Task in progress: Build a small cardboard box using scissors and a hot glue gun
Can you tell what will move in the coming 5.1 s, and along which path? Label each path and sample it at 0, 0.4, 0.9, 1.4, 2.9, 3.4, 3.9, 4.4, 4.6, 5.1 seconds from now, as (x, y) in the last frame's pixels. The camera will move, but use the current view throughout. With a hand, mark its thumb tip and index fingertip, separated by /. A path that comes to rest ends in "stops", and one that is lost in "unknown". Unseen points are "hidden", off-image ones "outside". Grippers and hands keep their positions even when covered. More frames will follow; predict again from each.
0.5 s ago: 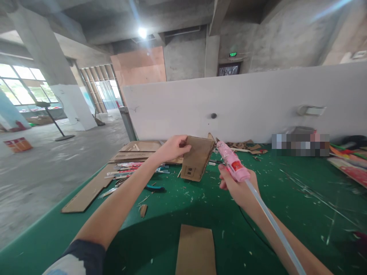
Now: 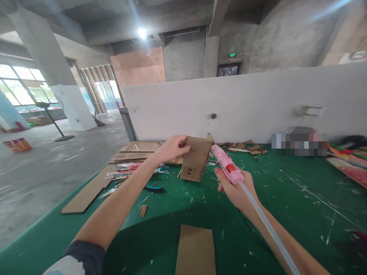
partly built cardboard box: (196, 159) (196, 158) (195, 158) (195, 158) (195, 157) (194, 158) (194, 157) (195, 157) (194, 156) (189, 153)
pink hot glue gun: (228, 165) (226, 167) (230, 166) (229, 165) (222, 170) (227, 166) (220, 170) (221, 167) (217, 170) (210, 179)
left hand: (191, 148)/(192, 149) (190, 148)/(192, 148) (189, 147)/(190, 147) (189, 147)/(191, 148) (188, 147)/(190, 146) (188, 147)/(191, 147) (188, 146)/(190, 146) (189, 146)/(191, 146) (189, 145)/(190, 144) (184, 141)/(185, 139)
right hand: (214, 171)/(221, 179) (214, 171)/(221, 182) (216, 172)/(223, 181) (216, 170)/(221, 181) (211, 175)/(221, 186) (214, 172)/(221, 180) (213, 174)/(221, 185) (211, 173)/(220, 183) (209, 176)/(219, 188) (207, 182)/(214, 194)

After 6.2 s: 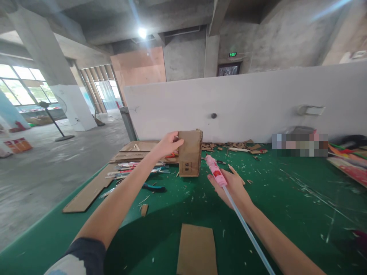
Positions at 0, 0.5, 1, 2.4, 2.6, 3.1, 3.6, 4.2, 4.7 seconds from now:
partly built cardboard box: (190, 154) (190, 153) (201, 157) (197, 160) stops
pink hot glue gun: (216, 171) (233, 159) (233, 161) hidden (220, 162) (220, 162) (223, 161) (220, 161) (218, 160)
left hand: (185, 142)/(187, 140) (185, 142)/(184, 140) (198, 148)/(192, 149) (202, 156)/(199, 145) (202, 156)/(199, 146) (203, 156)/(199, 146) (202, 156)/(199, 146) (202, 156)/(199, 147) (204, 158)/(201, 148)
right hand: (210, 176)/(214, 181) (227, 163)/(232, 166) (226, 167)/(230, 167) unknown

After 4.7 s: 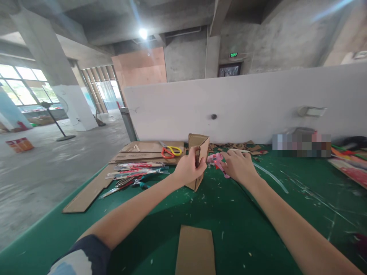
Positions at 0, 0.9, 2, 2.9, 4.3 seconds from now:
partly built cardboard box: (197, 162) (196, 160) (204, 165) (207, 163) (207, 163)
pink hot glue gun: (218, 161) (224, 166) stops
thin wooden stick: hidden hidden (182, 168) (182, 168) (176, 119)
thin wooden stick: hidden hidden hidden (185, 166) (176, 121)
left hand: (203, 160)/(201, 149) (214, 164)/(204, 149) (194, 146)/(197, 136) (186, 144)/(190, 149) (171, 135)/(168, 141)
right hand: (223, 161)/(221, 154) (204, 178)/(204, 166) (217, 166)/(219, 155) (227, 169)/(231, 180) (196, 200)/(198, 191)

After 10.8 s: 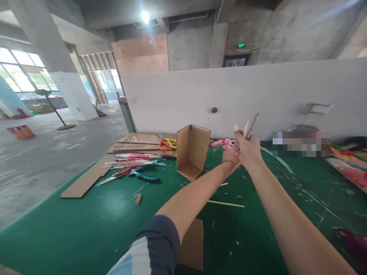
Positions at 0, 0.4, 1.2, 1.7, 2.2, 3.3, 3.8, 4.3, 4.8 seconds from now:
thin wooden stick: (223, 185) (223, 185) (223, 185) (223, 185) (223, 185) (223, 185) (210, 187) (223, 198) (202, 174)
thin wooden stick: (225, 204) (225, 204) (225, 204) (225, 204) (225, 204) (225, 204) (225, 204) (225, 204) (196, 176)
slim utility knife: (252, 127) (246, 130) (226, 165) (221, 165) (222, 167) (228, 163) (229, 160) (237, 157) (247, 153)
flat wooden craft stick: (246, 131) (242, 135) (222, 168) (218, 172) (214, 174) (220, 172) (228, 172) (237, 172) (237, 172)
right hand: (234, 131)/(237, 133) (233, 138)/(234, 138) (216, 170)/(214, 169) (218, 169)/(219, 175) (214, 172)/(219, 175) (225, 167)/(226, 172) (235, 169)/(233, 173) unknown

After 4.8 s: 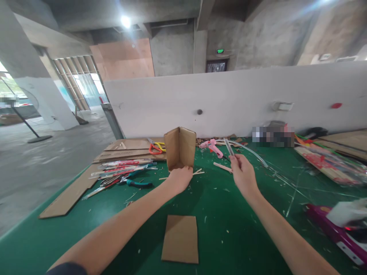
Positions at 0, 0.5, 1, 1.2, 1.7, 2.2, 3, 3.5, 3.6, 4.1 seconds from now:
thin wooden stick: (192, 173) (190, 164) (189, 162) (195, 163) (199, 166) (206, 164) (204, 165) (194, 163) stops
slim utility knife: (229, 149) (217, 159) (207, 176) (208, 172) (211, 167) (207, 162) (205, 167) (200, 159) (196, 156) (194, 169)
left hand: (191, 176)/(190, 174) (196, 155)/(199, 158) (192, 152)/(193, 153) (196, 155)/(195, 155) (201, 151)/(200, 153) (207, 141)/(203, 151) (206, 142)/(202, 153) (199, 141)/(196, 151) (195, 142)/(195, 151) (196, 143)/(195, 147)
right hand: (232, 157)/(229, 160) (223, 165)/(231, 179) (209, 178)/(220, 181) (210, 174)/(217, 176) (210, 168)/(223, 174) (216, 162)/(217, 164) (212, 172)/(215, 175) (209, 162)/(211, 163) (206, 160)/(210, 161) (203, 170)/(206, 172)

